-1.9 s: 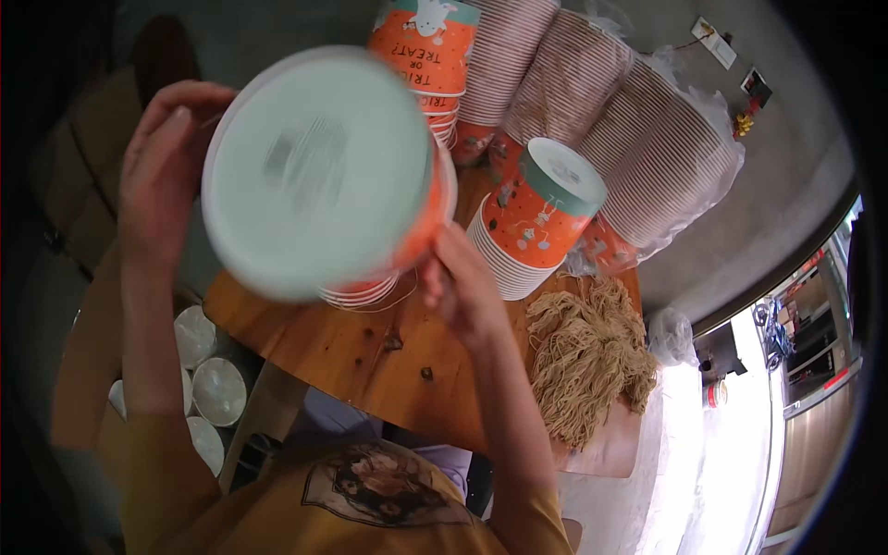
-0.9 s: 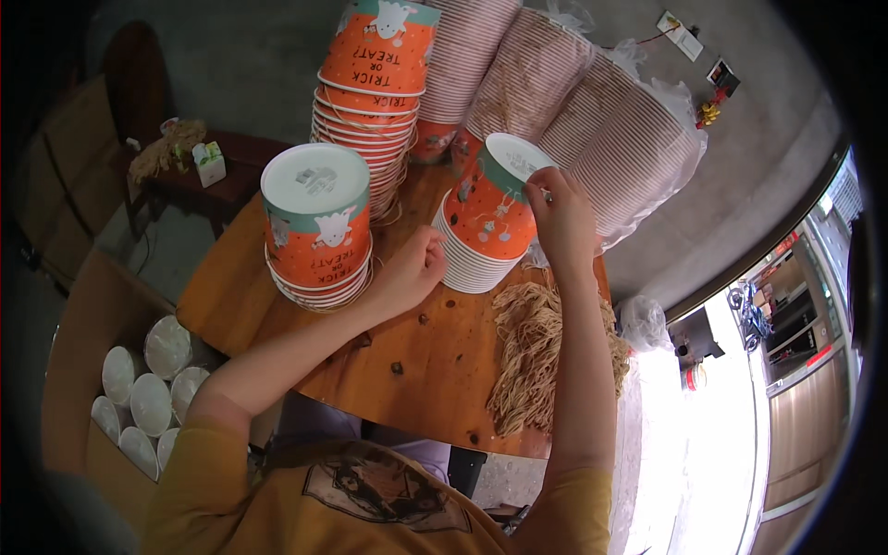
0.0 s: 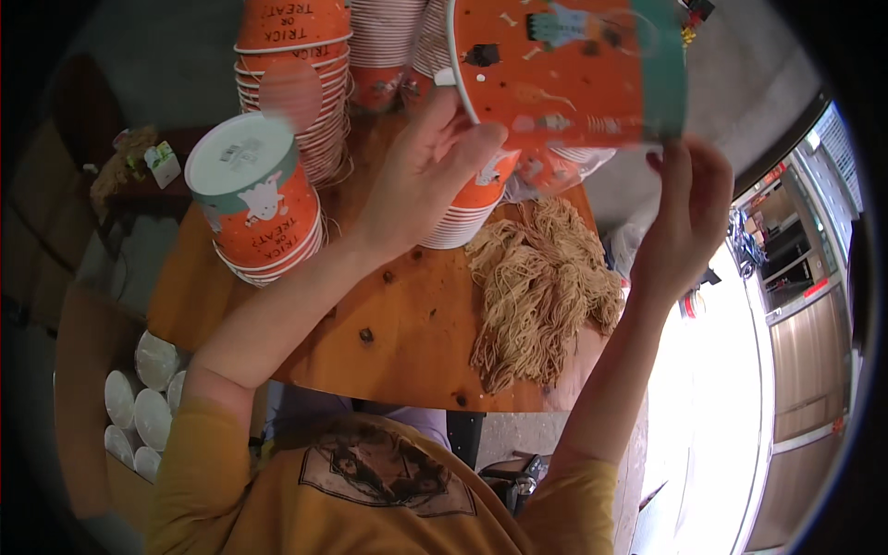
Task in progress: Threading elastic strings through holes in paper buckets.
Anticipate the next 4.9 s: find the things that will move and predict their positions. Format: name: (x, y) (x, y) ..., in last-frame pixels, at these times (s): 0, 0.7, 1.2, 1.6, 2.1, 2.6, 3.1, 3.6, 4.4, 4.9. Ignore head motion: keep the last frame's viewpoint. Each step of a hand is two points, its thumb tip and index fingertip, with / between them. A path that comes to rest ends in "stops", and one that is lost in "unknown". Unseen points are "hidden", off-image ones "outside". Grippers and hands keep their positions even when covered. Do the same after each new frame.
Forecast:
orange Halloween paper bucket: (566, 69) (411, 251) (412, 254) (412, 254) (412, 254) (415, 256) (418, 255) (415, 256) (404, 258) (404, 258)
tan elastic string: hidden hidden (494, 301) (455, 368) (434, 360) (451, 310) (448, 309) (452, 301) (453, 277) (451, 274)
left hand: (501, 133)/(501, 99) (421, 301)/(428, 282) (464, 349)/(475, 299) (435, 385)/(430, 377) (422, 363)/(413, 353) (426, 314)/(440, 298) (427, 316)/(435, 296) (442, 293)/(445, 288) (448, 272)/(454, 255) (448, 303)/(457, 274)
right hand: (676, 146)/(674, 141) (523, 320)/(516, 315) (509, 326)/(512, 318) (476, 376)/(477, 364) (441, 365)/(444, 354) (454, 317)/(467, 320) (448, 309)/(463, 312) (446, 309)/(460, 309) (451, 292)/(453, 291) (458, 289)/(452, 291)

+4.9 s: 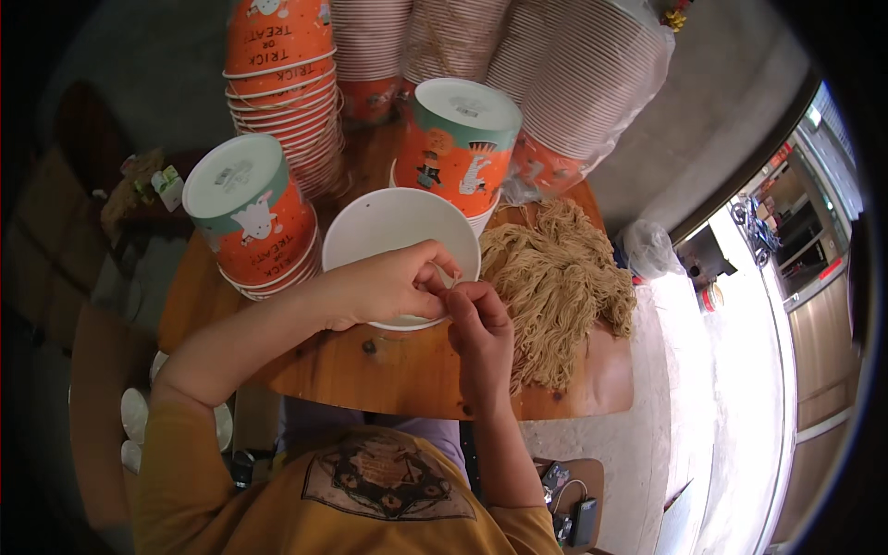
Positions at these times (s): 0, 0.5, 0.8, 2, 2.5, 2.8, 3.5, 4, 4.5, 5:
tan elastic string: (448, 280) (441, 289) (438, 289) (441, 316) (462, 310) (465, 309) (453, 311) (474, 319) (465, 309) (465, 309)
left hand: (445, 310)/(455, 280) (434, 295)/(436, 291) (445, 304)/(445, 300) (449, 303)/(457, 303) (443, 311)/(456, 289) (438, 311)/(445, 302) (442, 312)/(440, 302) (447, 318)/(457, 286) stops
right hand: (455, 295)/(449, 298) (420, 334)/(427, 330) (443, 289)/(445, 291) (439, 326)/(452, 320) (455, 311)/(464, 305) (455, 315)/(468, 312) (452, 323)/(464, 318) (464, 316)/(469, 318) (467, 315)/(469, 314) (467, 322)/(481, 309)

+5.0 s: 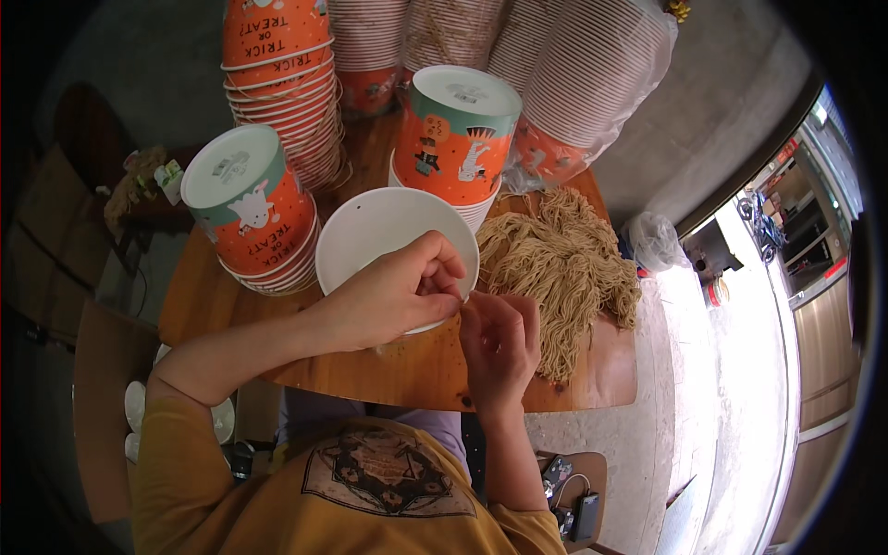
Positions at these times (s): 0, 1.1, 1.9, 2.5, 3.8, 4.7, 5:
orange Halloween paper bucket: (397, 264) (397, 264) (397, 264) (420, 263) (438, 260) stops
tan elastic string: (465, 298) (464, 310) (454, 320) (438, 316) (409, 305) (420, 271) (414, 274)
left hand: (450, 308)/(456, 278) (449, 305)/(456, 278) (441, 304)/(447, 288) (403, 333)/(407, 322) (394, 306)/(391, 296) (392, 299)/(391, 291) (385, 306)/(391, 294)
right hand: (467, 312)/(480, 298) (477, 316)/(482, 314) (459, 339)/(470, 335) (473, 307)/(477, 299) (426, 318)/(430, 300) (445, 256)/(442, 263) (435, 257)/(443, 269)

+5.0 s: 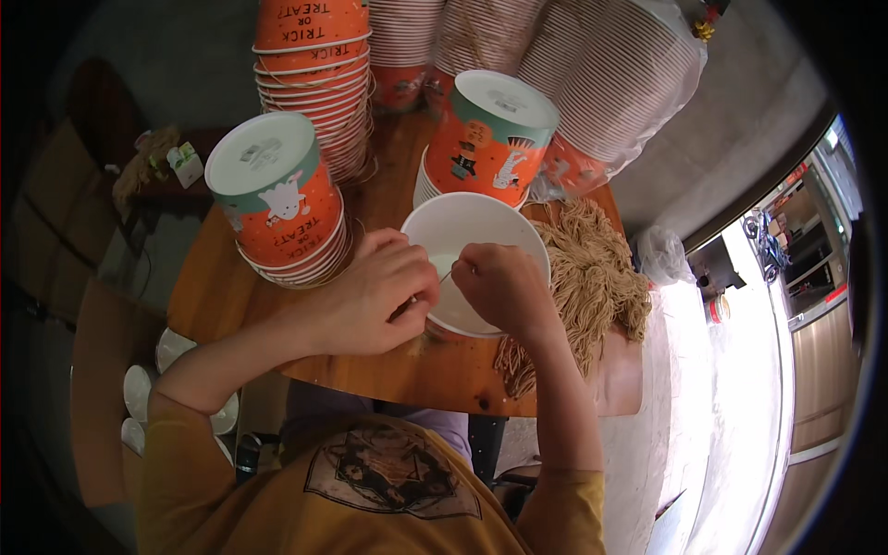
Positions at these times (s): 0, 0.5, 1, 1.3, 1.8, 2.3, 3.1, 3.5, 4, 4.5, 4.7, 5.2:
orange Halloween paper bucket: (475, 268) (472, 265) (470, 270) (432, 285) (427, 268) (427, 268) (427, 268) (427, 269) (432, 271) (432, 272) (434, 272) (417, 268)
tan elastic string: (445, 277) (445, 275) (472, 246) (497, 233) (472, 236) (491, 338) (466, 223) (471, 222) (473, 222) (473, 221) (474, 222) (441, 212)
left hand: (417, 307)/(425, 297) (421, 319)/(426, 308) (390, 283)/(401, 275) (394, 222)/(395, 217) (516, 311)/(531, 263) (424, 364)/(428, 347) (397, 360)/(393, 336) (395, 333)/(413, 319) (404, 335)/(428, 316) (408, 335)/(432, 317) (418, 331)/(434, 311) (438, 328)/(435, 323)
right hand: (466, 262)/(472, 273) (460, 260)/(464, 272) (528, 222)/(513, 229) (605, 242)/(588, 235) (589, 235)/(560, 210) (562, 288)/(552, 274) (430, 369)/(441, 369) (430, 354)/(447, 360) (442, 346)/(450, 355) (444, 342)/(450, 354) (442, 337)/(449, 349) (441, 338)/(451, 344)

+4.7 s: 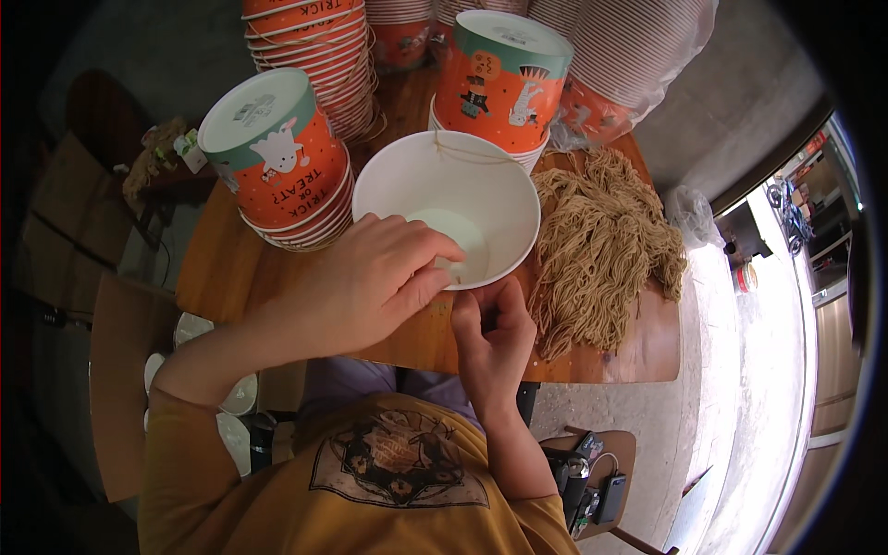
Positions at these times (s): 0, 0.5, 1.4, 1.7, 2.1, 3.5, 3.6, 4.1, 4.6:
orange Halloween paper bucket: (445, 215) (427, 213) (452, 212) stops
tan elastic string: (488, 160) (450, 150) (481, 224) (496, 233) (502, 231) (467, 190) (467, 189) (459, 179) (459, 186)
left hand: (431, 283)/(448, 258) (454, 279)/(452, 274) (478, 255)/(492, 228) (479, 249)/(487, 240) (502, 235)/(501, 236) (521, 259)/(522, 266) (521, 257)/(523, 262) (505, 260)/(513, 243) (499, 266)/(523, 232)
right hand: (461, 291)/(469, 305) (459, 293)/(471, 300) (484, 244)/(477, 250) (486, 240)/(488, 225) (511, 263)/(510, 244) (497, 283)/(512, 273) (498, 282)/(510, 271) (517, 272)/(528, 259) (514, 266)/(523, 262)

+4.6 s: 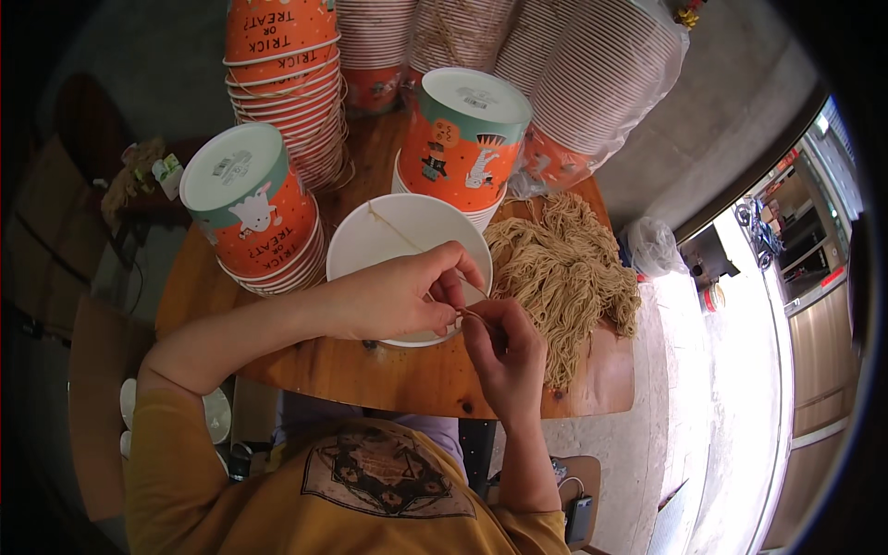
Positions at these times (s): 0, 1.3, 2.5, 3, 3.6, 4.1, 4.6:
tan elastic string: (418, 248) (422, 254) (474, 291) stops
left hand: (452, 322)/(475, 290) (453, 319)/(454, 306) (463, 330)/(477, 292) stops
right hand: (465, 321)/(474, 317) (466, 328)/(477, 328) (474, 332)/(486, 324) (474, 329)/(484, 322) (475, 332)/(488, 327) stops

